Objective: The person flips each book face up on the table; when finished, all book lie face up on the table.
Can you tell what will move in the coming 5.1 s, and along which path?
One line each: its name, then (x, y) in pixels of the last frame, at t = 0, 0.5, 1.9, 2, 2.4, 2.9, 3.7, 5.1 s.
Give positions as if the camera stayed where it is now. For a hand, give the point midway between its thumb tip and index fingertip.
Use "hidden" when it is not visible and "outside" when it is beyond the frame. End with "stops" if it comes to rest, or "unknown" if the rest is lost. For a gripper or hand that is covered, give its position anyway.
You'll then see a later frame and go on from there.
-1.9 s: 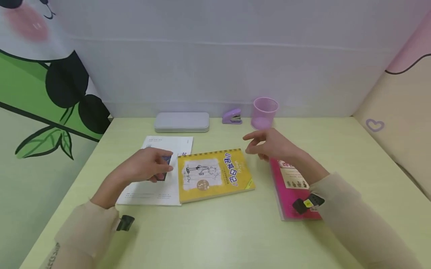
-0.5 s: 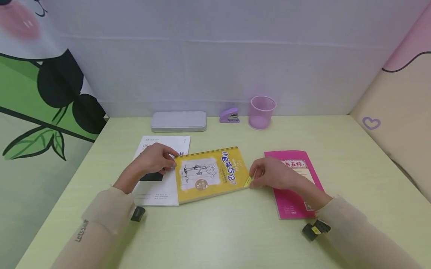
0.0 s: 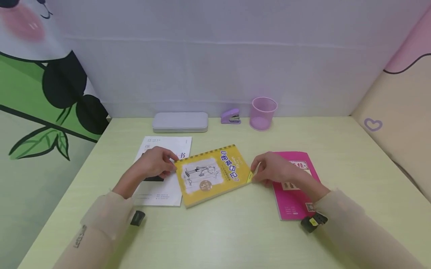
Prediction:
yellow cartoon book: (213, 174) (212, 174) (215, 178) (216, 178) (217, 176) (220, 172) (221, 166) (223, 163)
left hand: (172, 165) (169, 171) (178, 190) (180, 190) (185, 189) (189, 188) (192, 180) (194, 179)
right hand: (245, 176) (245, 168) (242, 156) (242, 155) (240, 153) (237, 154) (236, 149) (236, 147)

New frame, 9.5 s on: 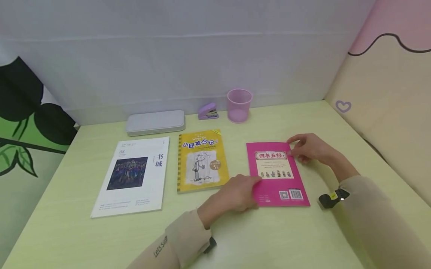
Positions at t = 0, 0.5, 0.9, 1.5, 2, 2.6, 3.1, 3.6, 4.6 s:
pink illustrated book: (277, 173) (278, 173) (278, 171) (279, 172) (280, 170) (278, 168) (277, 167) (276, 166) (279, 157)
left hand: (254, 193) (254, 194) (253, 194) (253, 194) (255, 192) (255, 191) (254, 192) (252, 191) (250, 185)
right hand: (281, 148) (283, 147) (286, 142) (286, 143) (287, 142) (286, 139) (287, 139) (287, 136) (293, 129)

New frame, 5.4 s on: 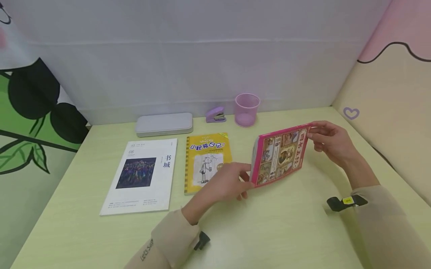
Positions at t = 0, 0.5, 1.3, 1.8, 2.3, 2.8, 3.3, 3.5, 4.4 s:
pink illustrated book: (281, 155) (273, 152) (266, 152) (261, 155) (260, 156) stops
left hand: (250, 181) (236, 155) (231, 157) (226, 159) (228, 161) (227, 162) (219, 152) (218, 145) (221, 140)
right hand: (301, 130) (297, 129) (292, 136) (286, 141) (282, 143) (282, 144) (287, 152) (287, 159) (284, 164)

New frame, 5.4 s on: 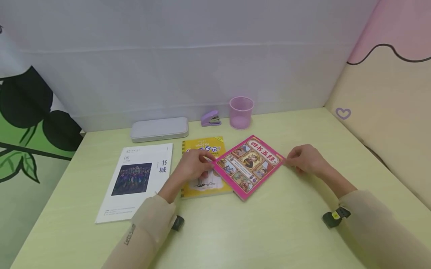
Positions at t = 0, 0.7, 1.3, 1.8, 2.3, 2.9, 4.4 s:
pink illustrated book: hidden (252, 164) (256, 164) (260, 163) (263, 162) (264, 161) (265, 158)

